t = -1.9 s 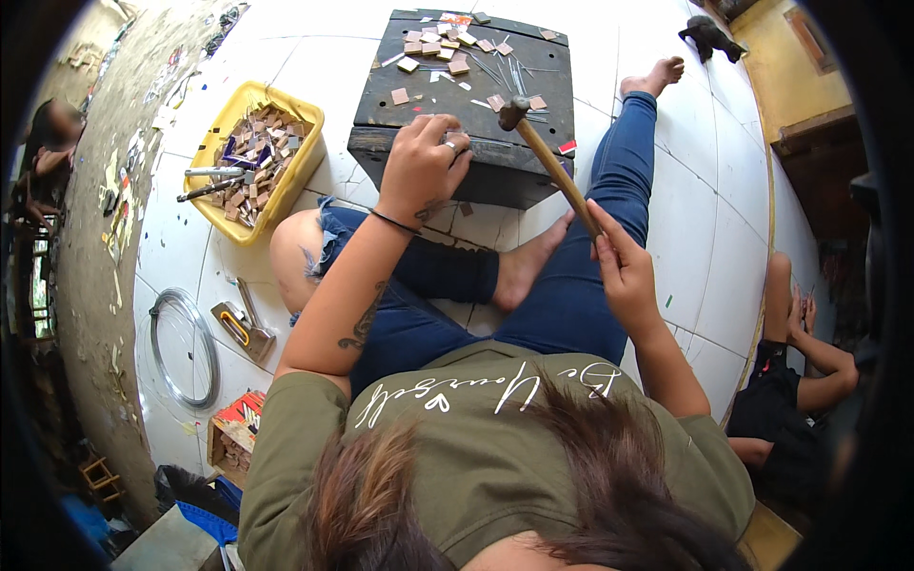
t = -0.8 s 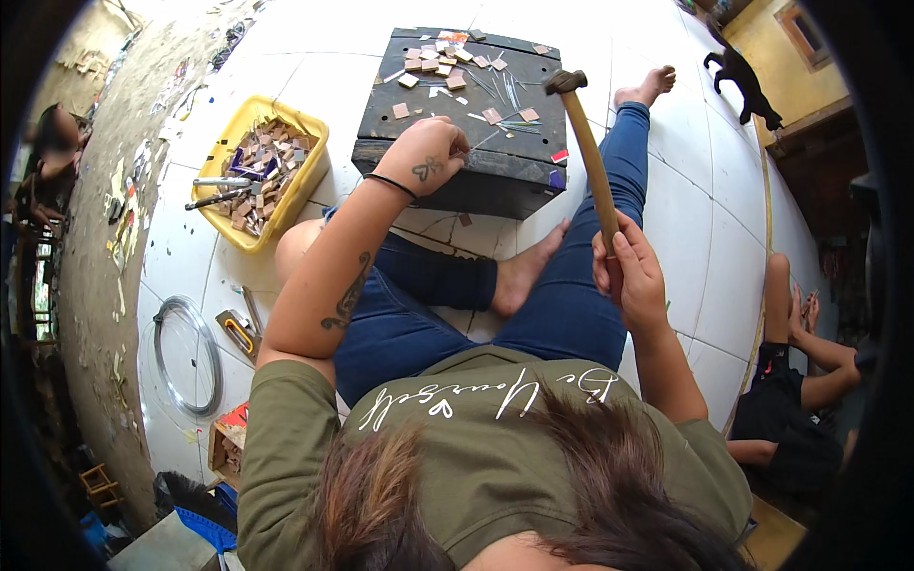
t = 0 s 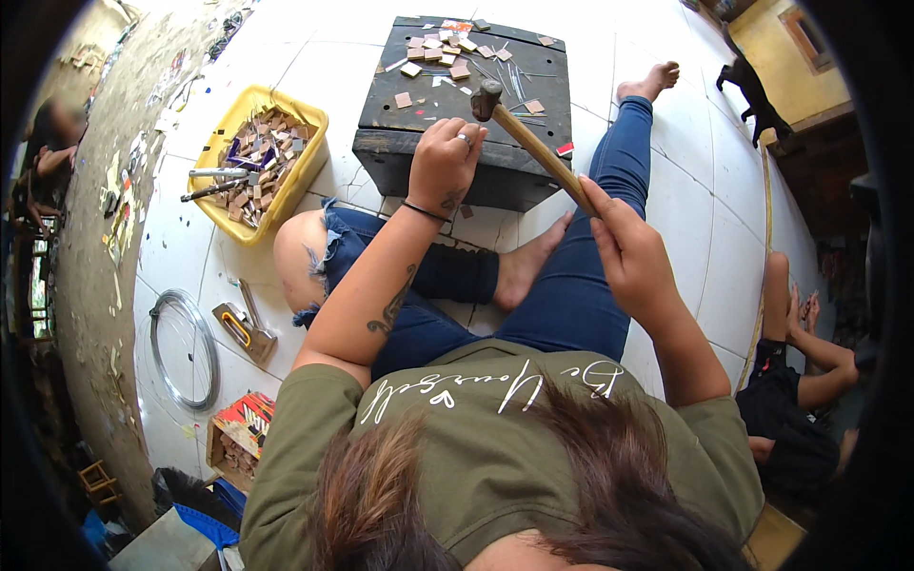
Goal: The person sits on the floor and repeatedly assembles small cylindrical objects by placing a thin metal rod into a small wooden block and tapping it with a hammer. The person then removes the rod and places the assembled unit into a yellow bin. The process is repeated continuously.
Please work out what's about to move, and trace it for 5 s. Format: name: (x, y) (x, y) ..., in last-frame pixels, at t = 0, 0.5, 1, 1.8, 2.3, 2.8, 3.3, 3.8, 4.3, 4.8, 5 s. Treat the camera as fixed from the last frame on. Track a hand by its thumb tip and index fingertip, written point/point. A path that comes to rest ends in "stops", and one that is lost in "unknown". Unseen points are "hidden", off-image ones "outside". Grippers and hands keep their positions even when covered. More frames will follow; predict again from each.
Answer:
wooden-handled hammer: (534, 147) (535, 148) (532, 150) (530, 80) (530, 80) (530, 80) (530, 80) (530, 80) (549, 96) (540, 126) (541, 142)
thin metal rod: hidden hidden hidden hidden hidden (505, 114) (487, 135) (484, 133) (485, 120) stops
left hand: (484, 133)/(477, 136) (482, 135)/(477, 136) (482, 135)/(476, 135) (281, 135)/(267, 116) (436, 63)/(428, 58) (479, 143)/(474, 133) (480, 150)/(470, 145) (480, 149)/(472, 143) (482, 133)/(479, 136) stops
right hand: (594, 225)/(585, 172) (595, 225)/(584, 175) (593, 223)/(584, 172) (510, 95)/(511, 78) (505, 68)/(507, 64) (511, 109)/(509, 105) (489, 132)/(490, 126) (485, 131)/(488, 126) (560, 123)/(570, 100) (602, 212)/(592, 166) (605, 217)/(593, 166)

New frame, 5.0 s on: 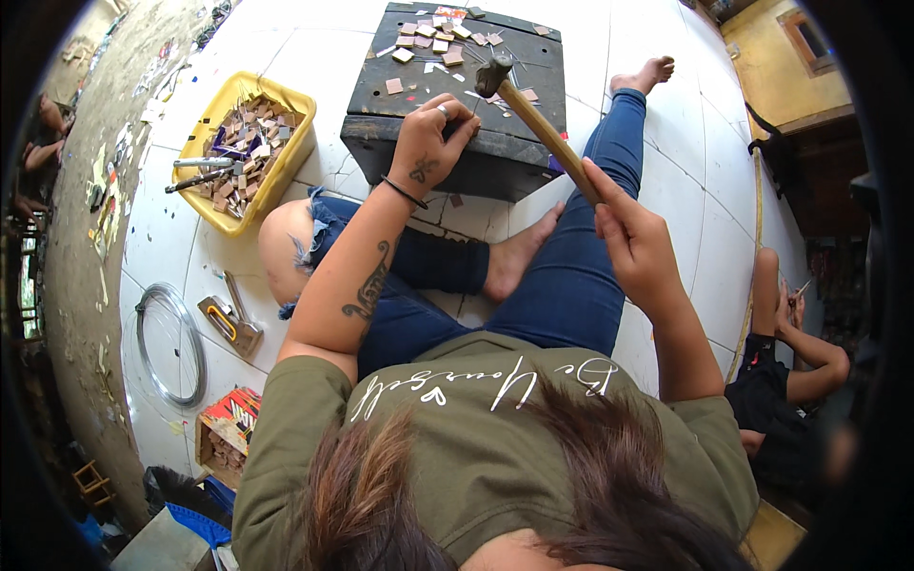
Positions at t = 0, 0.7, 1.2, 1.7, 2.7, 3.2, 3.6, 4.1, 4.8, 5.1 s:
wooden-handled hammer: (543, 128) (526, 104) (473, 112) (479, 111) (520, 91) (568, 80) (567, 66) (560, 72) (564, 87) (562, 60)
left hand: (477, 122)/(469, 124) (475, 126)/(475, 125) (507, 173)/(511, 181) (524, 176)/(519, 201) (482, 106)/(474, 113) (476, 107)/(466, 111) (475, 106)/(467, 112) (473, 108)/(465, 111) (471, 109)/(464, 113) (454, 103)/(448, 110)
right hand: (601, 208)/(590, 156) (557, 154)/(559, 123) (516, 141)/(521, 149) (540, 134)/(539, 154) (557, 133)/(552, 107) (585, 172)/(579, 116) (570, 170)/(566, 114) (561, 172)/(549, 119) (569, 165)/(556, 118) (570, 119)/(565, 84)

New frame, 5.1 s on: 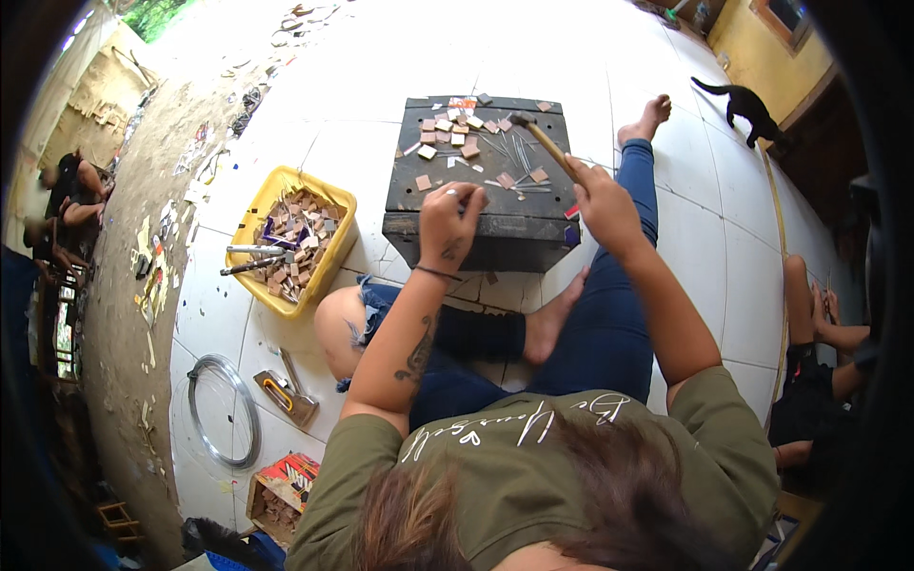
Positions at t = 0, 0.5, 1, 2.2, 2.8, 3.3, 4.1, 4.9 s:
wooden-handled hammer: (554, 151) hidden hidden (523, 171) (523, 171) (523, 171) (568, 156) (528, 217)
thin metal rod: hidden hidden hidden (495, 183) (495, 207) (494, 208) hidden (493, 198)
left hand: (476, 192)/(472, 198) (301, 224)/(287, 218) (444, 140)/(431, 138) (493, 221)/(487, 214) (494, 222)/(484, 215) (494, 221)/(484, 215) (484, 214)/(476, 218) (495, 212)/(489, 215)
right hand: (580, 189)/(570, 156) (502, 152)/(506, 145) (513, 149)/(519, 151) (511, 187)/(517, 186) (495, 204)/(498, 200) (496, 205)/(500, 202) (542, 197)/(561, 167) (601, 278)/(586, 226)

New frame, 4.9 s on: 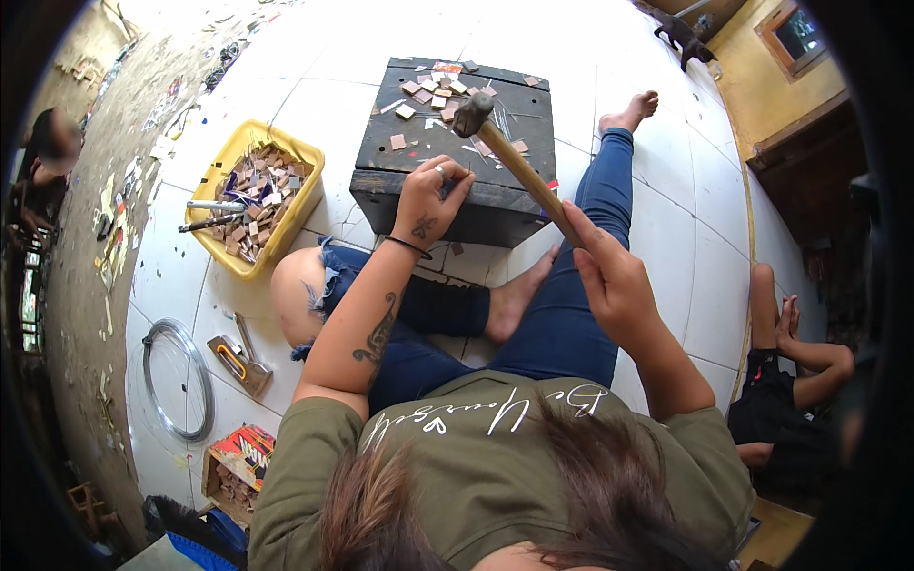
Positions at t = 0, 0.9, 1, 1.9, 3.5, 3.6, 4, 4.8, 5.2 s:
wooden-handled hammer: (523, 171) (526, 167) (547, 134) hidden (529, 132) (529, 132) (529, 132) (529, 132) (539, 135)
left hand: (471, 178)/(464, 181) (472, 179)/(465, 178) (464, 177)/(458, 176) (455, 123)/(449, 108) (462, 185)/(454, 181) (462, 185)/(455, 181) (462, 185)/(454, 180) (464, 173)/(458, 174) (465, 173)/(457, 176)
right hand: (580, 253)/(569, 199) (583, 244)/(572, 193) (585, 204)/(580, 160) (495, 124)/(500, 119) (476, 161)/(476, 160) (477, 160)/(476, 158) (474, 162)/(471, 157) (466, 164)/(465, 153) (556, 171)/(560, 141)

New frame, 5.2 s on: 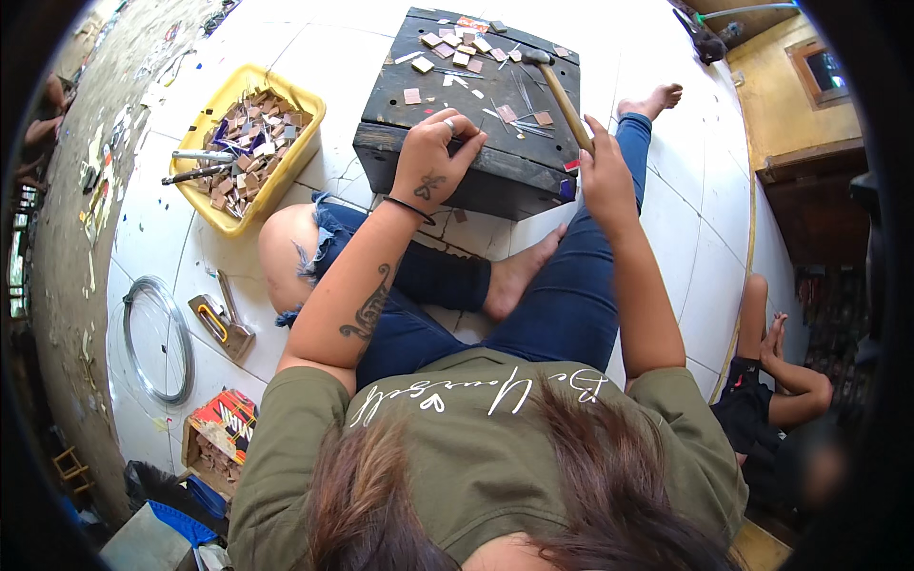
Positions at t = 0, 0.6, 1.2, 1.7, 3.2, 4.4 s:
wooden-handled hammer: (567, 110) (542, 153) (535, 159) (548, 98) stops
left hand: (483, 139)/(474, 141) (481, 137)/(470, 140) (481, 138)/(472, 141) (310, 119)/(305, 122) (479, 157)/(470, 146) (490, 142)/(484, 142)
right hand: (578, 150)/(586, 119) (587, 230)/(583, 175) (584, 225)/(577, 175) (562, 136)/(566, 113) (505, 131)/(506, 125) (510, 127)/(518, 111)

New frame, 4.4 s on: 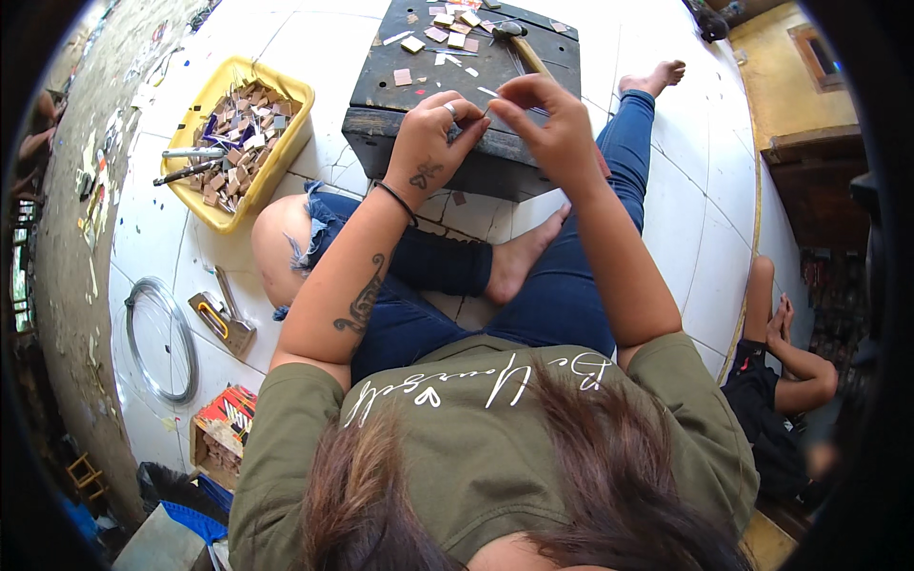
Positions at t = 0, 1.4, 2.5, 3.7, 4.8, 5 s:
wooden-handled hammer: (537, 66) (546, 148) (554, 83) (545, 163) (556, 126) (556, 126)
left hand: (486, 122)/(480, 122) (478, 122)/(469, 124) (291, 119)/(290, 125) (469, 145)/(471, 137) (302, 145)/(291, 157) (315, 152)/(309, 174)
right hand: (506, 106)/(515, 88) (596, 231)/(592, 177) (573, 128)/(574, 99) (575, 238)/(572, 189) (528, 263)/(542, 226) (504, 271)/(518, 239)

